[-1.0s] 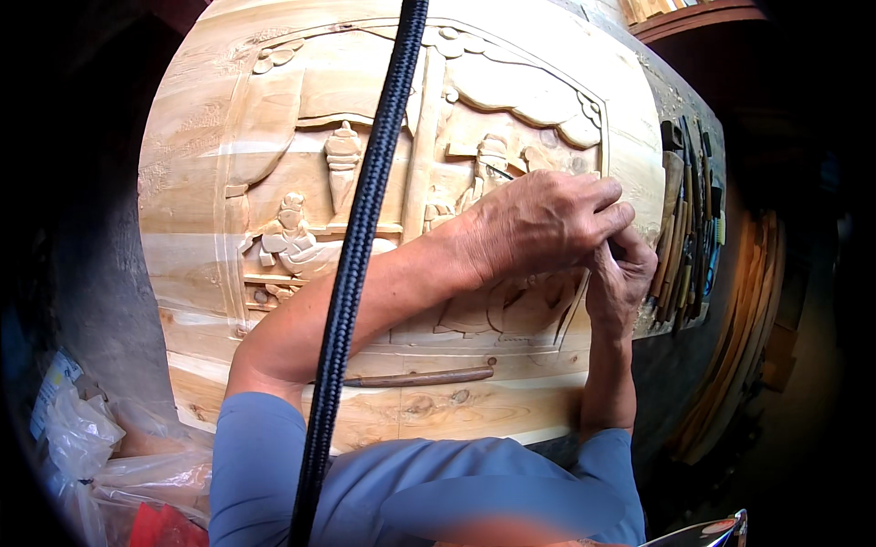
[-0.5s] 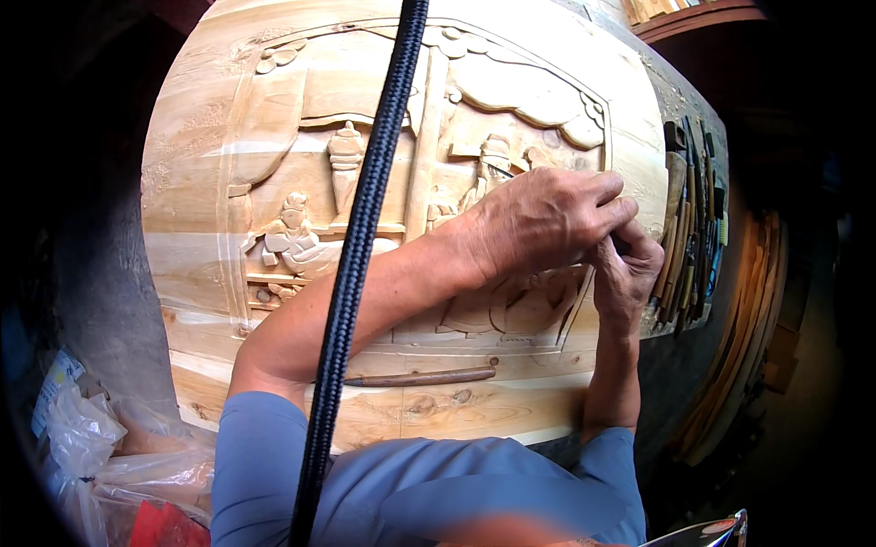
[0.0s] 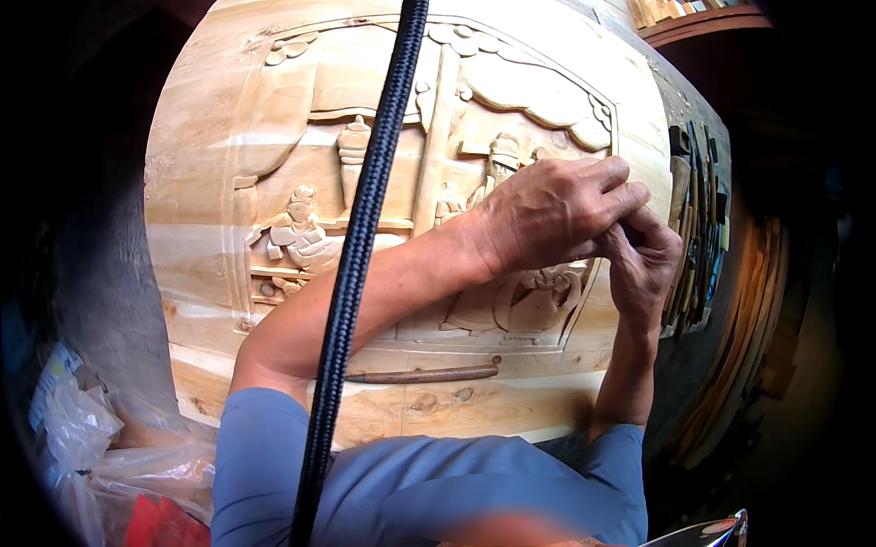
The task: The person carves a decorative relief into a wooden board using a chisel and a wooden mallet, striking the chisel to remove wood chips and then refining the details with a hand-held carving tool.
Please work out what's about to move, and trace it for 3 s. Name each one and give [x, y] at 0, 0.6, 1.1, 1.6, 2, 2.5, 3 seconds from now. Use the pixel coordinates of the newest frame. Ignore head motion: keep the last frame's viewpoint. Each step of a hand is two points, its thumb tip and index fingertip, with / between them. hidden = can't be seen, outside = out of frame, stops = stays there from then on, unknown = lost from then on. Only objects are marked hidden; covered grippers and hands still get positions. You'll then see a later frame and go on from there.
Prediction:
slim carving chisel with dark handle: [580, 204] [585, 195] [619, 199] [632, 242] [620, 269] [609, 276] [612, 180]
left hand: [603, 231]/[642, 192] [616, 234]/[652, 182] [632, 227]/[643, 175] [621, 239]/[616, 225] [599, 261]/[602, 248] [583, 269]/[604, 251] [624, 196]/[646, 159]
right hand: [599, 215]/[597, 206] [608, 209]/[605, 198] [740, 219]/[697, 182] [775, 211]/[715, 164] [646, 269]/[623, 257] [617, 286]/[612, 265] [646, 184]/[632, 167]

